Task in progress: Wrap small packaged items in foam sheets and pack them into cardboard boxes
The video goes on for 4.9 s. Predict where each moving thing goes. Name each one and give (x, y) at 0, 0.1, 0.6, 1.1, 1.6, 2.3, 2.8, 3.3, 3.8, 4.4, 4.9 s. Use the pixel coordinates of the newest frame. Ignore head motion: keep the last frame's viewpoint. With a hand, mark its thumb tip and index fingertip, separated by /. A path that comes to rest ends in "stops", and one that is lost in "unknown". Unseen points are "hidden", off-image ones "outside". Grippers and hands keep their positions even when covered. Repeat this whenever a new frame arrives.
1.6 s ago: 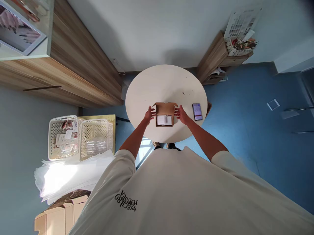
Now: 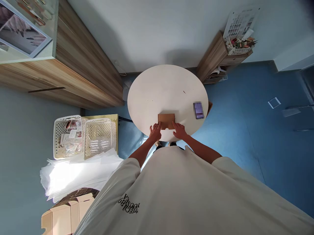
left hand: (160, 134)/(161, 122) (160, 133)/(161, 122) (158, 124)/(159, 119) (158, 122)/(159, 118) (158, 122)/(158, 121) (156, 121)/(159, 120) (157, 121)/(160, 115) (156, 126)/(158, 114) (157, 124)/(158, 115) (156, 133)/(158, 122) (158, 135)/(158, 124)
right hand: (174, 131)/(172, 122) (173, 132)/(172, 122) (173, 125)/(173, 120) (172, 121)/(172, 118) (173, 121)/(172, 118) (172, 121)/(172, 119) (173, 120)/(172, 114) (172, 125)/(173, 114) (172, 123)/(173, 114) (171, 129)/(171, 121) (169, 132)/(170, 124)

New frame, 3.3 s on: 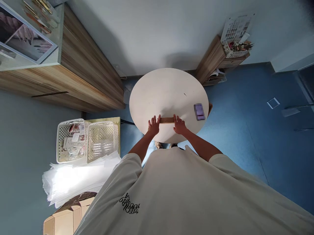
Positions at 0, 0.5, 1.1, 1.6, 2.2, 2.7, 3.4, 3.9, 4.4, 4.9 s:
small brown cardboard box: (167, 120) (168, 119) (167, 121) (167, 122) (167, 122) (173, 116) (194, 115) (207, 116) (201, 117) (190, 131)
left hand: (158, 128)/(160, 116) (159, 126)/(160, 117) (158, 135)/(160, 124) (160, 137)/(160, 127) (162, 135)/(162, 128) (172, 129)/(172, 123) (206, 123)/(206, 118) (224, 125)/(223, 118) (219, 115)/(219, 107) (215, 114)/(216, 106)
right hand: (174, 127)/(174, 116) (173, 125)/(174, 116) (173, 131)/(172, 123) (171, 133)/(172, 126) (169, 132)/(172, 126) (179, 127)/(182, 120) (212, 123)/(214, 116) (230, 123)/(233, 118) unknown

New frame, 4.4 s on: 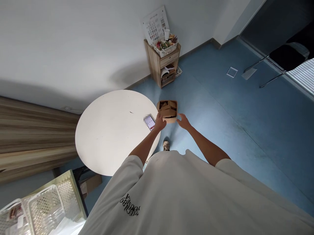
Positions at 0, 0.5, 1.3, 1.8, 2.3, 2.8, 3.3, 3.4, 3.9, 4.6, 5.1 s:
small brown cardboard box: (170, 118) (166, 137) (166, 137) hidden hidden hidden hidden hidden hidden hidden hidden
clear plastic case: hidden hidden hidden hidden hidden hidden hidden hidden (59, 213) (61, 180) (113, 150)
left hand: (166, 121)/(164, 112) (161, 122)/(160, 113) (131, 141)/(128, 133) (108, 164)/(106, 156) (95, 176)/(93, 169) (77, 185)/(77, 177) (55, 209)/(59, 201) (58, 210)/(62, 204) (59, 208)/(64, 202) (56, 188)/(59, 180) (108, 156)/(110, 150)

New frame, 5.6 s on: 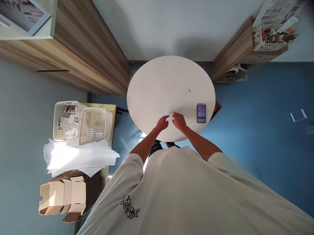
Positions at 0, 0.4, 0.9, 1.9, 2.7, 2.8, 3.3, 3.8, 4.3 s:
left hand: (167, 121)/(169, 116) (165, 124)/(168, 120) (167, 126)/(168, 120) (166, 116)/(165, 114) (165, 122)/(164, 116) (164, 122)/(164, 116) (165, 122)/(164, 117) (159, 119)/(159, 115) (135, 117)/(137, 113)
right hand: (174, 120)/(172, 118) (174, 123)/(171, 119) (176, 126)/(173, 121) (172, 115)/(171, 119) (175, 113)/(173, 112) (175, 114)/(173, 111) (175, 117)/(174, 111) (174, 117)/(171, 113) (152, 117)/(147, 114)

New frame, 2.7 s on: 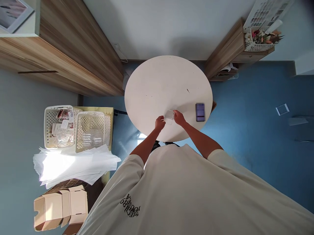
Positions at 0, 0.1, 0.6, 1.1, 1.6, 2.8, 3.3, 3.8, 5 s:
card of press-on nails: hidden hidden hidden hidden hidden hidden (49, 123) (99, 104) (170, 122)
left hand: (165, 123)/(164, 116) (165, 123)/(164, 117) (165, 122)/(164, 118) (159, 120)/(159, 116) (136, 119)/(137, 115) (77, 127)/(74, 121) (63, 123)/(53, 116) (98, 110)/(100, 103) (166, 122)/(164, 119)
right hand: (175, 113)/(172, 112) (175, 114)/(173, 111) (175, 117)/(174, 111) (175, 117)/(171, 113) (153, 118)/(148, 116) (98, 125)/(94, 124) (98, 125)/(94, 124) (117, 119)/(115, 115) (174, 124)/(174, 122)

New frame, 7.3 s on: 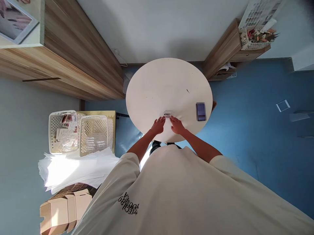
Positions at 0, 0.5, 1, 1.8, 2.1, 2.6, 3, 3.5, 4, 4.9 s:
white foam sheet: hidden hidden hidden (75, 178) (71, 182) (72, 179) (93, 170) (123, 147) (155, 120) (158, 111)
left hand: (164, 127)/(167, 118) (163, 129)/(166, 119) (154, 131)/(154, 120) (112, 153)/(119, 143) (94, 160)/(99, 148) (97, 159)/(103, 147) (113, 151)/(117, 141) (136, 134)/(140, 126) (155, 125)/(157, 119) (154, 124)/(155, 119)
right hand: (172, 127)/(169, 118) (173, 129)/(169, 118) (167, 124)/(162, 117) (132, 154)/(129, 153) (117, 168)/(111, 163) (116, 157)/(115, 148) (136, 143)/(132, 137) (160, 125)/(158, 119) (177, 115)/(177, 108) (175, 122)/(176, 115)

